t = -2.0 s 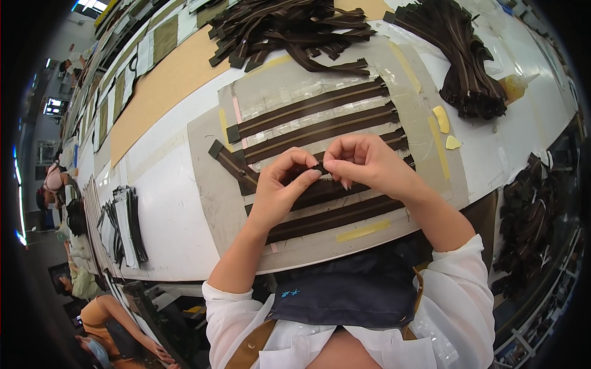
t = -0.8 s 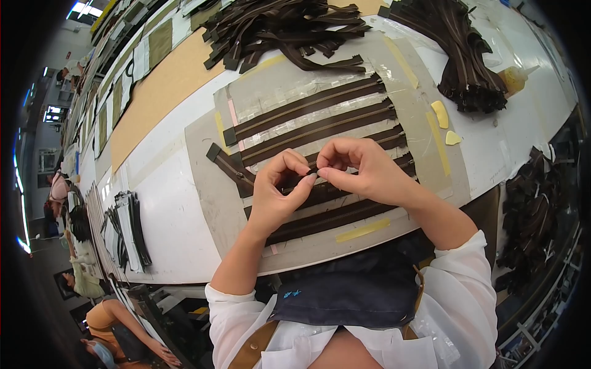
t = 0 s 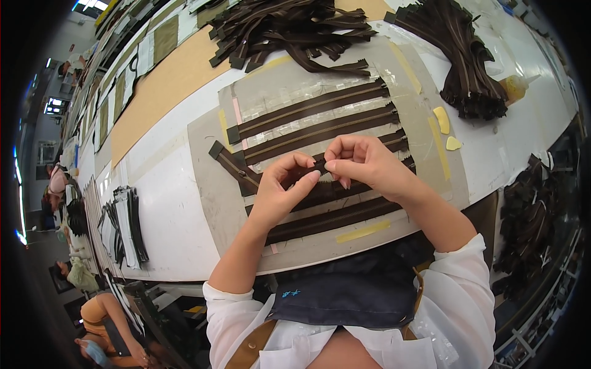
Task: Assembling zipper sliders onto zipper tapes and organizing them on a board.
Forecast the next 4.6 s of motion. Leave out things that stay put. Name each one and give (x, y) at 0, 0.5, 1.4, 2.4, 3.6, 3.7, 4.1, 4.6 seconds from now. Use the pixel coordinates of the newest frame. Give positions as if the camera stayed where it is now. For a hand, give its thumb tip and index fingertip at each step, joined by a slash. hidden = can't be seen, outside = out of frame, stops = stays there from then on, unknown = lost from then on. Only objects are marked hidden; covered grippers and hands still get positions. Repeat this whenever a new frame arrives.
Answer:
brown zipper with metal teeth: (248, 177) (246, 178) (248, 177) (246, 177) (244, 179) (245, 179) (222, 183) (123, 156)
left hand: (316, 176)/(313, 170) (317, 172)/(311, 168) (317, 173)/(313, 169) (314, 168)/(309, 164) (313, 167)/(311, 163) (310, 165)/(308, 162) (193, 145)/(192, 136) (121, 152)/(119, 149)

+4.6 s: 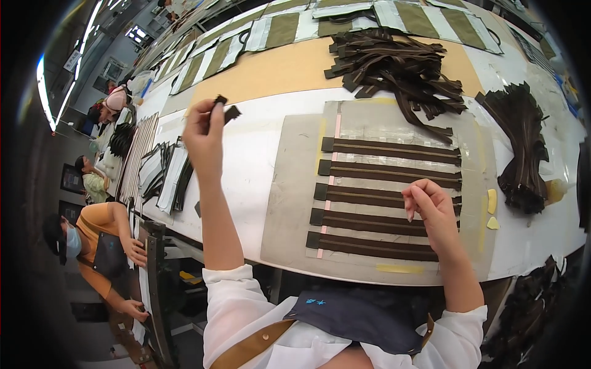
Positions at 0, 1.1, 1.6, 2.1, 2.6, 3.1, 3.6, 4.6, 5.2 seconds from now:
brown zipper with metal teeth: (224, 112) (248, 147) stops
small yellow tailor's chalk: (492, 222) (492, 222) (492, 222) (492, 222) (492, 222) (492, 222) (492, 222) (447, 178) (373, 138)
left hand: (220, 107)/(218, 104) (284, 137)/(288, 129) (331, 168)/(330, 143) (331, 170)/(332, 144) (329, 162)/(334, 146) (331, 165)/(335, 145) (326, 168)/(330, 145) (351, 164)/(350, 144) (359, 167)/(358, 145)
right hand: (415, 188)/(405, 195) (420, 180)/(409, 189) (447, 168)/(435, 173) (431, 192)/(429, 176) (336, 183)/(337, 141) (376, 190)/(379, 147) (510, 206)/(508, 203) (451, 177)/(450, 168) (372, 135)/(372, 133)

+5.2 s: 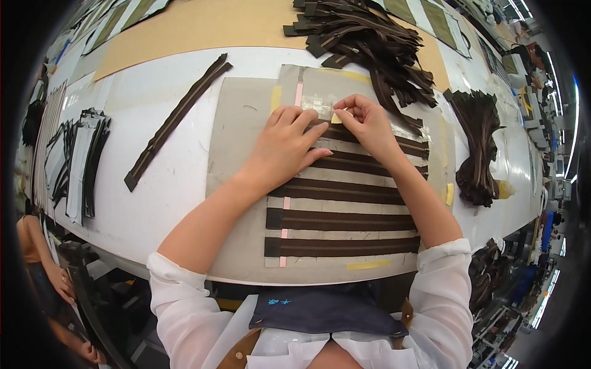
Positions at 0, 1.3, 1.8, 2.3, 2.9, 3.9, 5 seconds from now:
small yellow tailor's chalk: (339, 117) (342, 114) (342, 116) (342, 113) (341, 137) stops
left hand: (324, 152)/(326, 125) (326, 151)/(326, 127) (327, 151)/(327, 126) (328, 151)/(327, 126) (305, 137)/(322, 132) (309, 139)/(323, 137) (309, 140)/(320, 139)
right hand: (338, 113)/(337, 111) (338, 112)/(340, 111) (337, 113)/(339, 112) (338, 109)/(341, 110) (337, 129)/(340, 127) (337, 130)/(341, 131) (343, 134)/(350, 136)

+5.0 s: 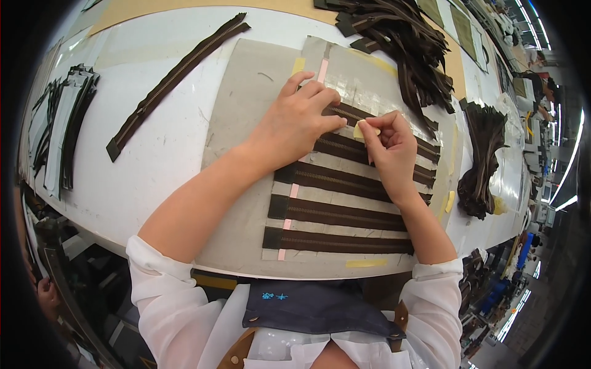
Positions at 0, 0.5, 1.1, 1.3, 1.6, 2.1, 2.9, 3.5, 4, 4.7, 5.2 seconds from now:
small yellow tailor's chalk: (362, 130) (354, 133) (353, 133) (354, 132) (365, 133) (351, 158) (351, 160) (354, 164) (348, 164) (353, 160) (344, 191)
left hand: (325, 122)/(337, 123) (332, 130)/(340, 121) (333, 130)/(339, 121) (333, 130)/(340, 121) (334, 129)/(340, 122) (333, 136)/(340, 122) unknown
right hand: (363, 122)/(369, 126) (354, 124)/(362, 129) (353, 125)/(361, 130) (355, 123)/(363, 129) (367, 127)/(373, 129) (352, 149)/(356, 152) (351, 149)/(356, 153) (352, 161)/(358, 158) (347, 161)/(354, 162) (352, 157)/(360, 160) (343, 185)/(349, 186)

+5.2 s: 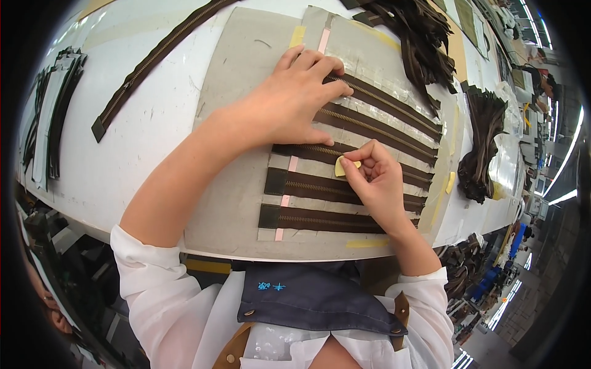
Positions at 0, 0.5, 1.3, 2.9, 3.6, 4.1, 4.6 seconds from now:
left hand: (321, 131)/(346, 88) (321, 131)/(345, 89) (322, 131)/(346, 89) (295, 188)/(318, 181) stops
right hand: (343, 161)/(348, 162) (342, 161)/(347, 164) (342, 161)/(347, 164) (337, 177)/(341, 172) (341, 173)/(344, 167) (338, 178)/(343, 172) (337, 178)/(342, 171)

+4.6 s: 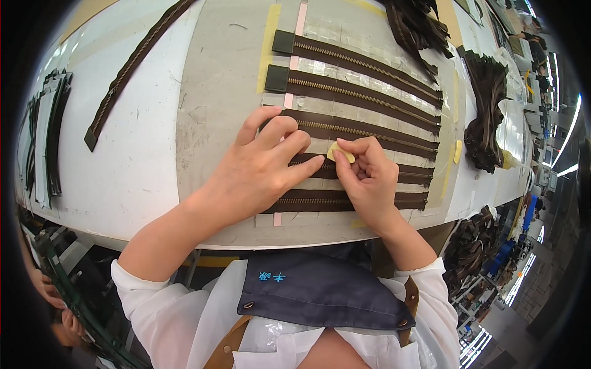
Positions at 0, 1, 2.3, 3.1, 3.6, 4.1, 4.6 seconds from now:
small yellow tailor's chalk: (339, 153) (335, 174) (331, 188) (332, 185) (333, 209) (329, 209) (357, 206)
left hand: (291, 168)/(315, 159) (290, 181)/(309, 176) (296, 186)/(306, 180) stops
right hand: (335, 154)/(339, 147) (333, 174)/(336, 170) (329, 188)/(333, 183) (330, 185)/(335, 180) (329, 207)/(335, 202) (327, 208)/(334, 205) (356, 205)/(363, 197)

